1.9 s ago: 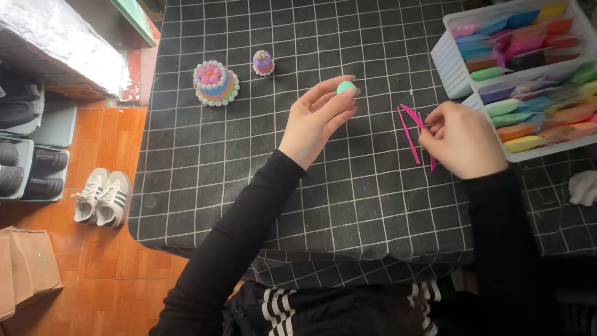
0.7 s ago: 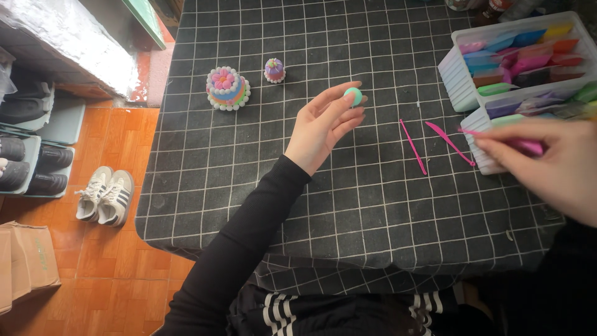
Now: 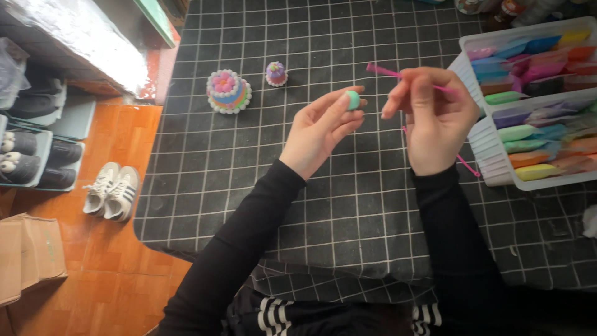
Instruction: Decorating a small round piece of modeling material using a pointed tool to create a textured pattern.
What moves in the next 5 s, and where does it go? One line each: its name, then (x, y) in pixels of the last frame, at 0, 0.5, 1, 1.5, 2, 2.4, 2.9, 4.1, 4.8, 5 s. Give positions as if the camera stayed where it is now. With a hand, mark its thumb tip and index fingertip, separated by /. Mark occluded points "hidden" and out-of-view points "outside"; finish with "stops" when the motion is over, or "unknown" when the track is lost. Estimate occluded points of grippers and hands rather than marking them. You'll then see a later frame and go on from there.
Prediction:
mint green clay ball: (352, 99) (357, 103) (360, 106) (361, 108) (358, 108) (363, 105) (362, 108) (361, 107) (357, 104) (356, 103)
pink sculpting tool with blade end and narrow tip: (415, 80) (424, 92) (421, 100) (419, 103) (424, 102) (429, 96) (422, 100) (423, 98) (430, 96) (428, 97)
left hand: (344, 101)/(359, 91) (353, 106)/(364, 90) (360, 114)/(366, 93) (367, 117)/(366, 95) (364, 114)/(362, 95) (362, 110)/(368, 90) (369, 119)/(367, 92) (366, 119)/(366, 92) (364, 115)/(362, 88) (361, 112)/(362, 85)
right hand: (419, 76)/(403, 81) (423, 86)/(400, 90) (398, 96)/(402, 98) (395, 96)/(396, 103) (400, 94)/(400, 101) (408, 89)/(405, 96) (398, 92)/(398, 99) (401, 90)/(399, 96) (408, 87)/(406, 94) (407, 89)/(406, 95)

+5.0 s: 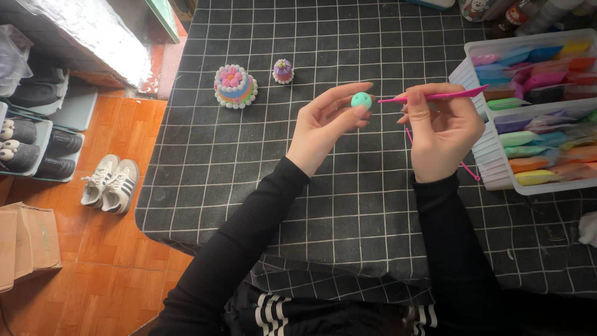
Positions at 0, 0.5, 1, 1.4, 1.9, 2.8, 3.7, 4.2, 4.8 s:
left hand: (366, 109)/(367, 84) (371, 119)/(367, 93) (366, 113)/(365, 94) (369, 117)/(372, 92) (365, 108)/(368, 88) (360, 106)/(374, 90) (354, 99)/(370, 86) (362, 107)/(371, 88) (368, 109)/(372, 89)

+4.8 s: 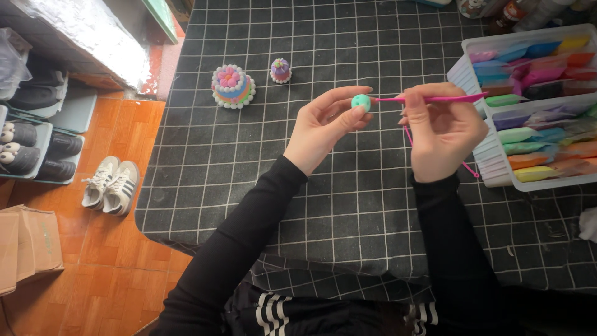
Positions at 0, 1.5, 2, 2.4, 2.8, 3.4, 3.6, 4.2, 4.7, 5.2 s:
pink sculpting tool with blade end and narrow tip: (432, 99) (425, 104) (424, 106) (416, 109) (425, 106) (427, 103) (425, 104) (416, 105) (430, 100) (423, 105)
right hand: (408, 89)/(407, 96) (403, 92)/(402, 100) (400, 95)/(401, 100) (391, 99)/(394, 104) (401, 94)/(400, 101) (404, 92)/(403, 98) (402, 93)/(402, 99) (391, 95)/(393, 101) (406, 89)/(407, 98) (400, 94)/(400, 99)

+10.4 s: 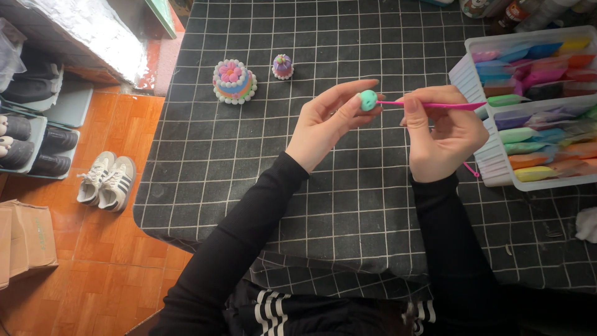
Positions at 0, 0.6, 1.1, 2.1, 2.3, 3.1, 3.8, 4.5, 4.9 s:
pink sculpting tool with blade end and narrow tip: (432, 105) (430, 105) (438, 102) (426, 108) (420, 110) (429, 105) (434, 104) (425, 106) (425, 106)
left hand: (359, 102)/(375, 84) (361, 99)/(372, 83) (359, 101)/(373, 84) (370, 109)/(373, 89) (370, 111)/(372, 92) (360, 99)/(373, 82) stops
right hand: (409, 94)/(404, 102) (407, 91)/(406, 99) (418, 90)/(412, 100) (401, 95)/(402, 103) (393, 98)/(395, 105) (405, 92)/(405, 97) (412, 90)/(410, 97) (402, 93)/(402, 99) (401, 93)/(401, 100)

